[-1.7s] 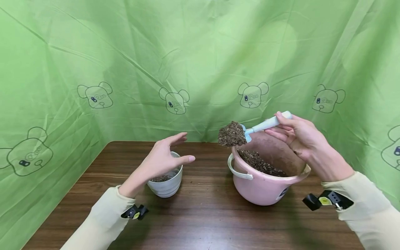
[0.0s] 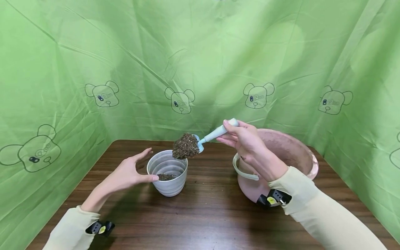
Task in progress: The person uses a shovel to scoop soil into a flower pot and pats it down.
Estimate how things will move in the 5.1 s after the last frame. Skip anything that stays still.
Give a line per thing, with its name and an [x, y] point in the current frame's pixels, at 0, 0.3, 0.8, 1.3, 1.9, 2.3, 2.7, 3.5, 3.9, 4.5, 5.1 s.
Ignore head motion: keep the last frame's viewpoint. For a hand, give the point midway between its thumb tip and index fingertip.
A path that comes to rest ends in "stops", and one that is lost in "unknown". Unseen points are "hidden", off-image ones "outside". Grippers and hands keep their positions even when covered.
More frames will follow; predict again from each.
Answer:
small light blue shovel: [204, 140] [199, 144] [194, 148] [189, 151] [186, 152] [184, 150] [179, 152] [187, 145] [216, 133] [280, 126] [276, 139]
left hand: [152, 163] [152, 165] [153, 168] [154, 167] [154, 168] [153, 168] [154, 168] [150, 161] [157, 151] [203, 152] [242, 156]
right hand: [223, 123] [216, 127] [209, 132] [202, 132] [193, 132] [186, 136] [177, 146] [196, 127] [231, 115] [306, 110] [297, 123]

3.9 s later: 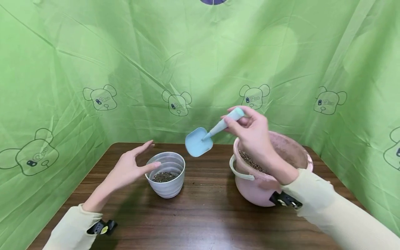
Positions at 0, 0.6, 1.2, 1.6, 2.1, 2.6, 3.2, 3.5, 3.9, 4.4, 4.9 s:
small light blue shovel: [211, 133] [274, 126] [270, 139] [269, 146] [278, 140] [275, 144] [273, 150] [274, 153] [275, 155] stops
left hand: [154, 152] [199, 153] [237, 156] [242, 156] [245, 156] stops
right hand: [226, 116] [298, 110] [290, 123] [281, 128] [289, 127] [282, 133] [281, 136] [282, 136] stops

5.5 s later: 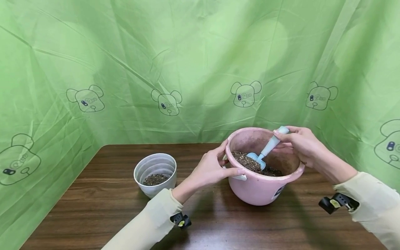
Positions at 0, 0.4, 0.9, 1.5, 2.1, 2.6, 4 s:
small light blue shovel: [262, 155] [262, 155] [266, 150] [270, 146] [275, 142] [276, 136] [224, 129]
left hand: [237, 154] [236, 154] [236, 154] [235, 153] [231, 153] [221, 151] [170, 148]
right hand: [273, 134] [274, 135] [282, 131] [291, 130] [298, 127] [299, 121] [243, 110]

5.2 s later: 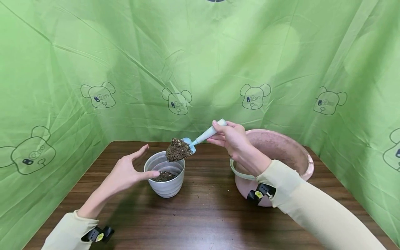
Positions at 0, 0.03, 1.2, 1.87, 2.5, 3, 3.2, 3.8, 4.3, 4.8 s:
small light blue shovel: [196, 142] [196, 142] [188, 148] [179, 149] [179, 147] [239, 123] [264, 121] [265, 145] [268, 150] [278, 140]
left hand: [150, 159] [150, 160] [150, 169] [150, 169] [149, 168] [162, 151] [183, 150] [232, 158] [244, 159] [246, 156]
right hand: [212, 123] [211, 123] [195, 127] [177, 134] [182, 132] [256, 105] [284, 102] [276, 125] [273, 133] [287, 130]

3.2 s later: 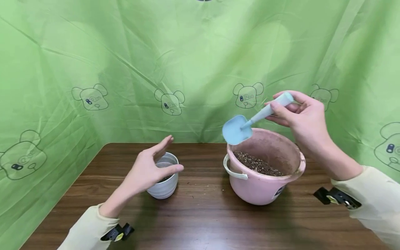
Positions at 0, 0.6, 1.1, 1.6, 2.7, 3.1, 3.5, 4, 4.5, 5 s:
small light blue shovel: [253, 120] [255, 144] [260, 148] [269, 139] [266, 148] [266, 152] [267, 154] [268, 156] [268, 157] [264, 157]
left hand: [174, 151] [223, 157] [235, 159] [237, 155] stops
right hand: [272, 101] [266, 123] [264, 132] [278, 128] [269, 136] [269, 137] [272, 137] stops

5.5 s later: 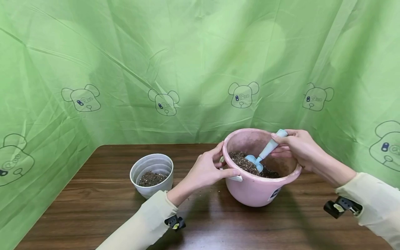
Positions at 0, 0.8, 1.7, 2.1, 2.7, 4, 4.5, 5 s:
small light blue shovel: [260, 158] [258, 157] [258, 156] [260, 154] [267, 146] [272, 140] [266, 134] [239, 129]
left hand: [232, 155] [232, 155] [231, 155] [231, 155] [230, 154] [223, 152] [210, 149] [184, 144]
right hand: [271, 137] [272, 137] [271, 137] [276, 136] [288, 131] [295, 127] [290, 120] [261, 111]

